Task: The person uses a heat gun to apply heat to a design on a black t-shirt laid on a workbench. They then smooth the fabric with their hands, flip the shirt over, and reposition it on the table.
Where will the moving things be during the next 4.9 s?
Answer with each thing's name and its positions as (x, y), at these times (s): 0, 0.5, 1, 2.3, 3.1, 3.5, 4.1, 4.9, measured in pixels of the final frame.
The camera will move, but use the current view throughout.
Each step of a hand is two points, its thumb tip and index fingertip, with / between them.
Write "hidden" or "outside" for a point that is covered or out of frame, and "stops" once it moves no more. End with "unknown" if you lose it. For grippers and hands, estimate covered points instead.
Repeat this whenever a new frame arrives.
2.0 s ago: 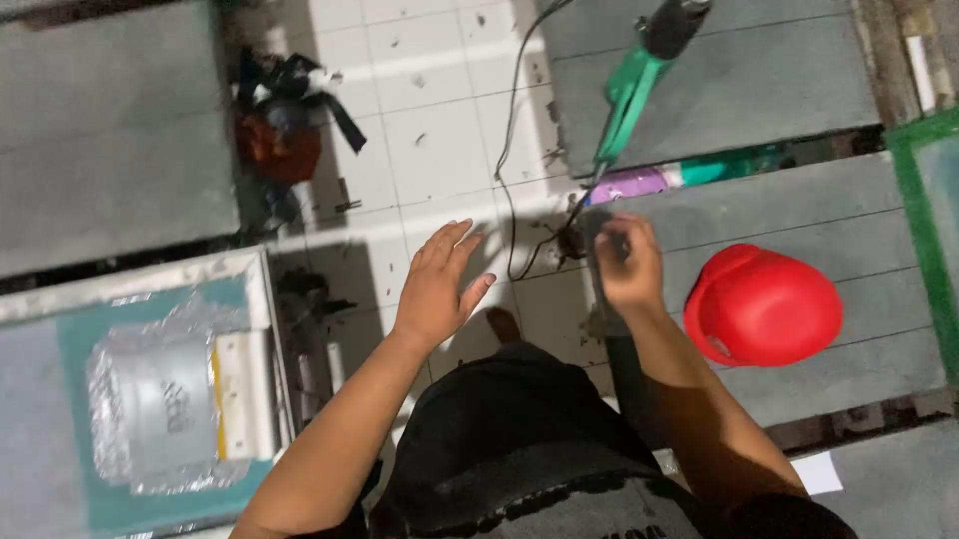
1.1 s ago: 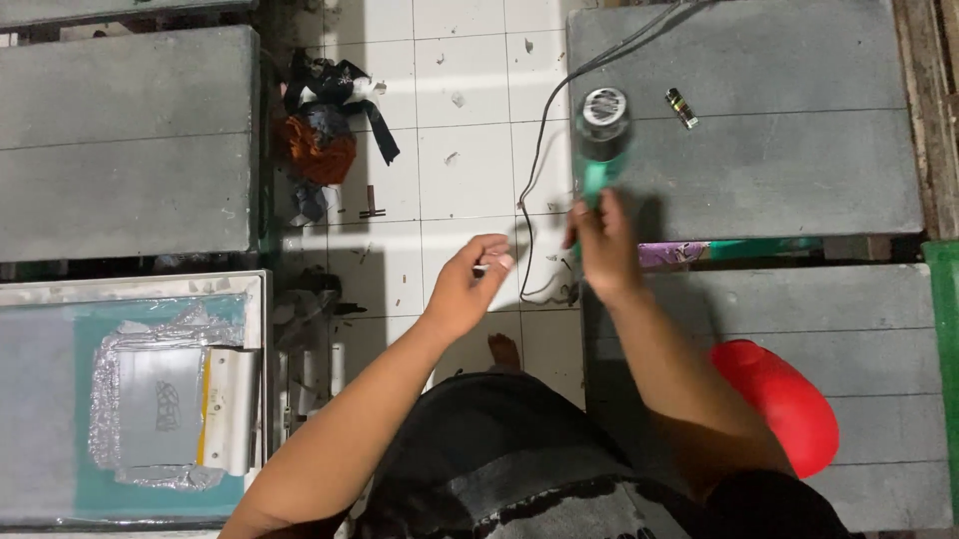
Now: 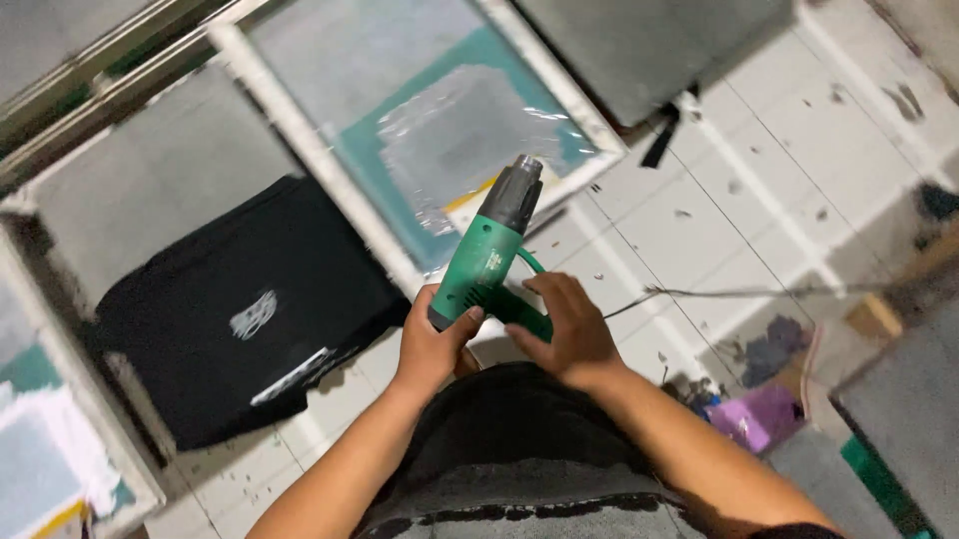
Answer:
green heat gun: (487, 255) (345, 336) (270, 379) (185, 384) (152, 361) (134, 363) (120, 341) (112, 357)
left hand: (474, 308)/(459, 297) (386, 400)/(368, 370) (350, 537)/outside (276, 502)/(278, 507) (250, 508)/(255, 508) (236, 504)/(238, 523) (262, 465)/(264, 463) (267, 484)/(262, 492)
right hand: (506, 326)/(524, 284) (406, 379)/(394, 341) (333, 390)/(350, 405) (257, 397)/(259, 393) (207, 374)/(222, 361) (177, 375)/(219, 365) (159, 354)/(211, 343) (162, 373)/(193, 355)

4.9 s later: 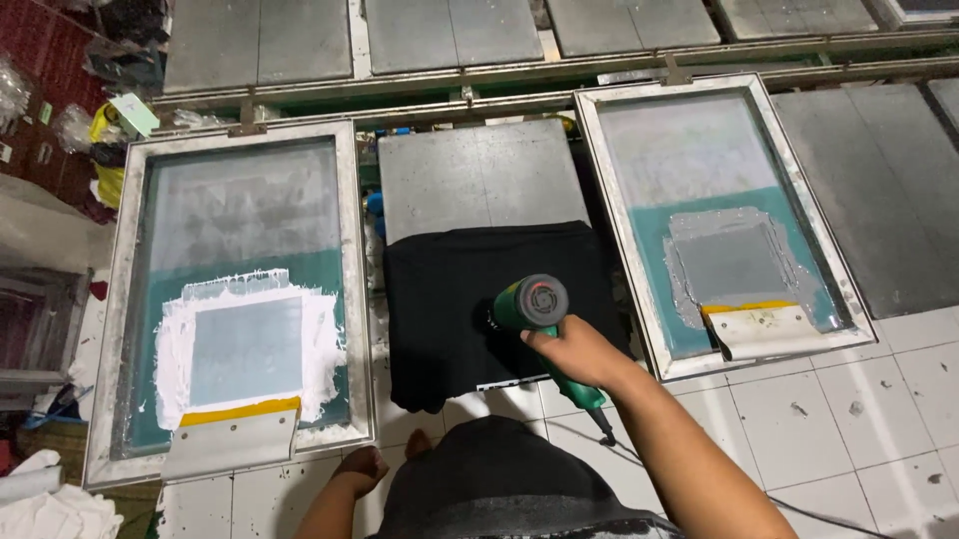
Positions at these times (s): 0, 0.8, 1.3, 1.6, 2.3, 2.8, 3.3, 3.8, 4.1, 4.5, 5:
green heat gun: (532, 305) (531, 305) (532, 319) (523, 316) (526, 320) (533, 311) (527, 315) (550, 316) (543, 313) stops
right hand: (524, 334)/(524, 329) (529, 353)/(524, 343) (531, 364)/(541, 363) (523, 360)/(529, 356) (529, 358)/(522, 349) (530, 347)/(539, 351) (525, 352)/(529, 354) (544, 353)/(553, 359) (538, 348)/(551, 355) (542, 350)/(548, 352) (536, 346)/(542, 351)

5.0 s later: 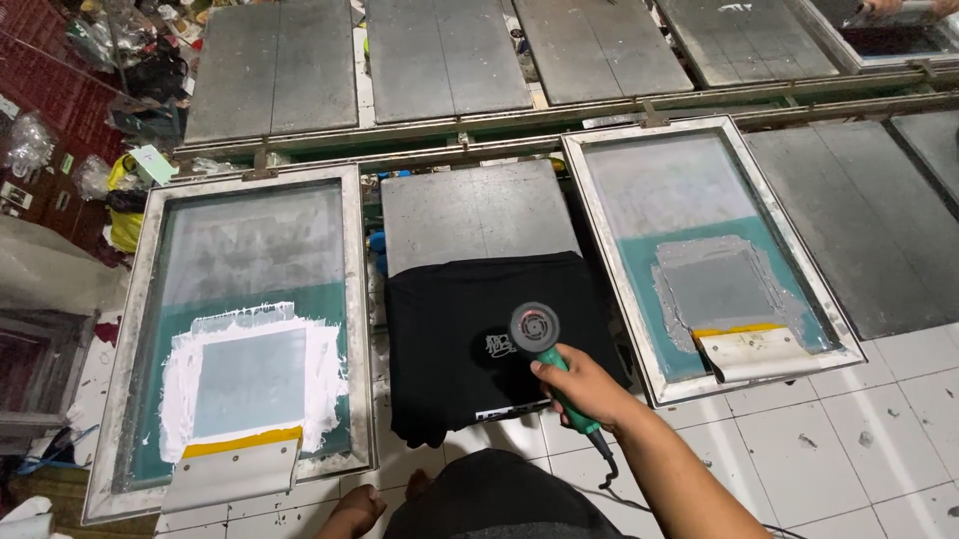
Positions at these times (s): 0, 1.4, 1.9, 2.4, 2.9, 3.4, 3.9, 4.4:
green heat gun: (535, 331) (541, 312) (531, 310) (520, 316) (508, 312) (524, 315) (538, 310) (545, 312)
left hand: (385, 499)/(380, 506) (384, 501)/(380, 508) (382, 516)/(378, 525) (381, 514)/(379, 524) (379, 518)/(372, 534) (369, 521)/(369, 531) (380, 519)/(377, 526) (380, 507)/(381, 515)
right hand: (532, 366)/(539, 370) (534, 346)/(550, 353) (530, 338)/(527, 349) (517, 348)/(518, 359) (505, 343)/(518, 354) (519, 344)/(532, 359) (537, 334)/(551, 360) (540, 342)/(550, 354)

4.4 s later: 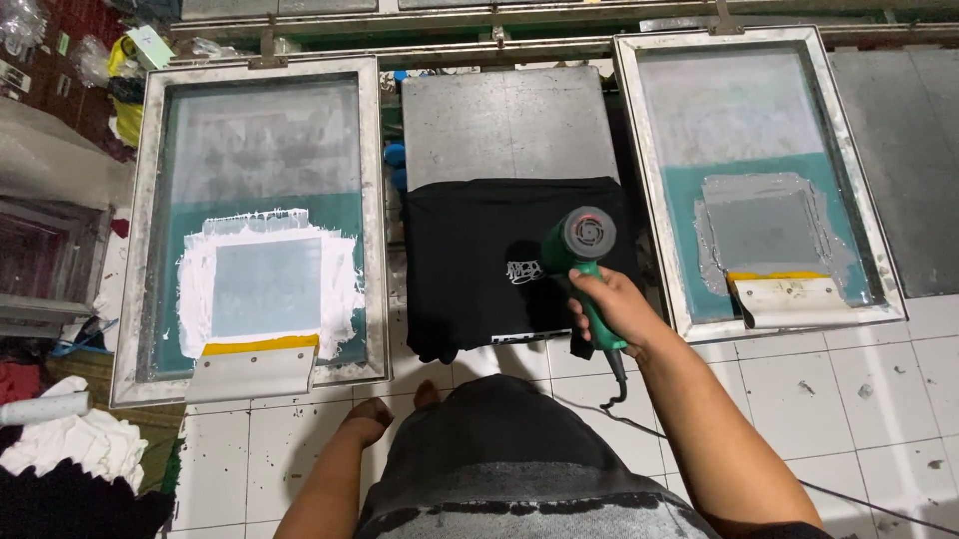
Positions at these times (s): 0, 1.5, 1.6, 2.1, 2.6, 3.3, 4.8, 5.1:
green heat gun: (578, 243) (566, 231) (583, 232) (584, 249) (560, 260) (545, 257) (593, 233) (549, 243)
right hand: (570, 273)/(579, 287) (557, 263)/(564, 273) (576, 259)/(581, 271) (578, 278)/(585, 288) (560, 294)/(574, 305) (542, 288)/(554, 301) (584, 260)/(591, 271) (544, 272)/(554, 286)

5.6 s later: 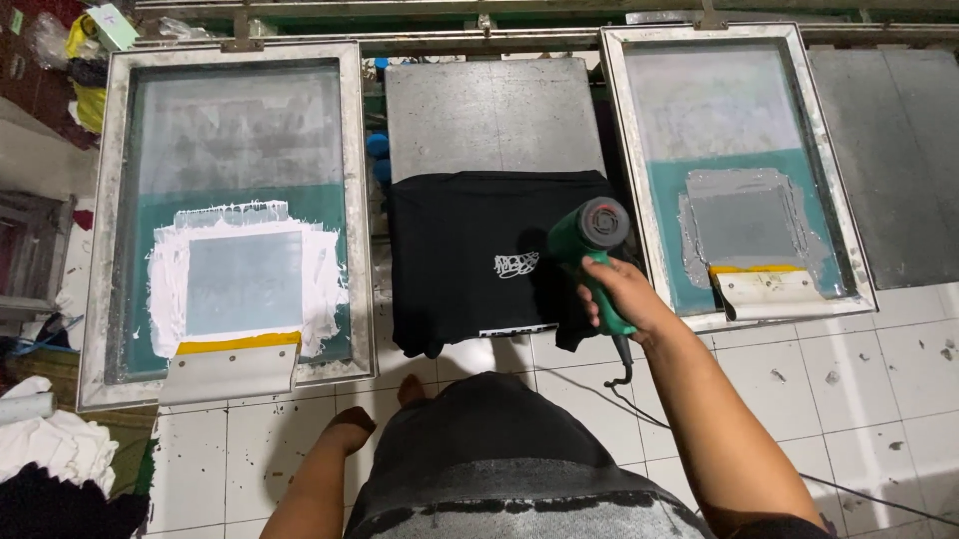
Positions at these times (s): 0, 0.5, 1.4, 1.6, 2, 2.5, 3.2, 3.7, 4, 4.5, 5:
green heat gun: (589, 234) (585, 225) (555, 235) (546, 244) (548, 248) (546, 243) (541, 236) (536, 236) (535, 240) (584, 252) (542, 247)
left hand: (375, 424)/(368, 433) (385, 403)/(378, 405) (384, 413)/(376, 411) (376, 425)/(370, 435) (381, 421)/(375, 427) (375, 422)/(369, 429) (381, 417)/(376, 422) stops
right hand: (582, 261)/(589, 274) (579, 251)/(575, 263) (548, 264)/(546, 276) (545, 272)/(555, 288) (546, 278)/(557, 293) (543, 274)/(539, 285) (538, 266)/(534, 277) (531, 265)/(531, 279) (530, 270)/(529, 285) (579, 280)/(577, 292) (541, 274)/(539, 289)

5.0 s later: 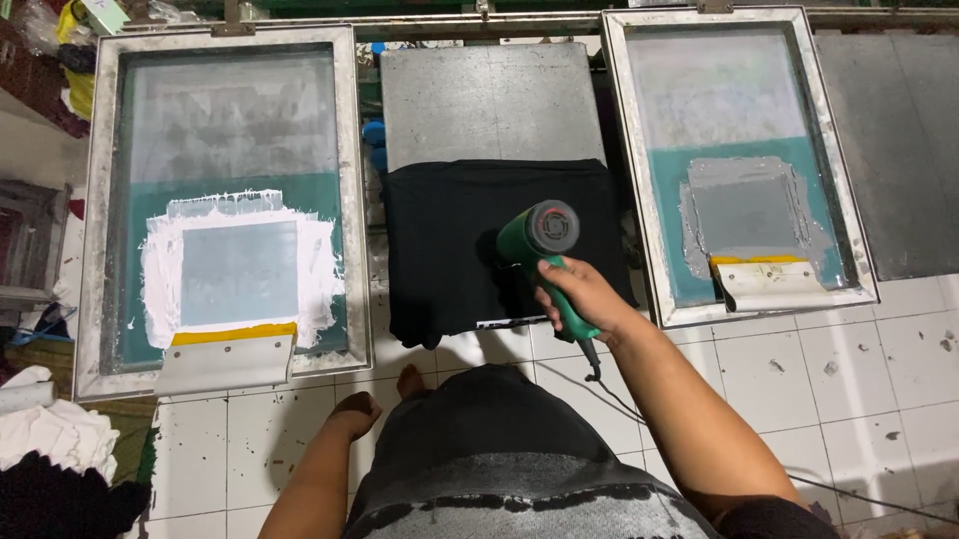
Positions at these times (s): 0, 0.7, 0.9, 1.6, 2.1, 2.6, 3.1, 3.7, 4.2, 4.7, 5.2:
green heat gun: (539, 237) (565, 254) (535, 274) (692, 347) outside outside outside outside outside outside hidden
left hand: (377, 409)/(373, 414) (379, 406)/(376, 418) (379, 404)/(374, 417) (403, 389)/(390, 400) (488, 362)/(476, 363) (593, 383)/(577, 374) (611, 379)/(597, 372) (598, 382)/(584, 378) (609, 382)/(597, 378) (619, 372)/(613, 373) (553, 344)/(548, 341)
right hand: (538, 265)/(536, 280) (560, 286)/(559, 301) (531, 311)/(532, 328) (659, 377)/(667, 383) outside outside outside outside outside (865, 456)/(876, 440) (602, 336)/(600, 307)

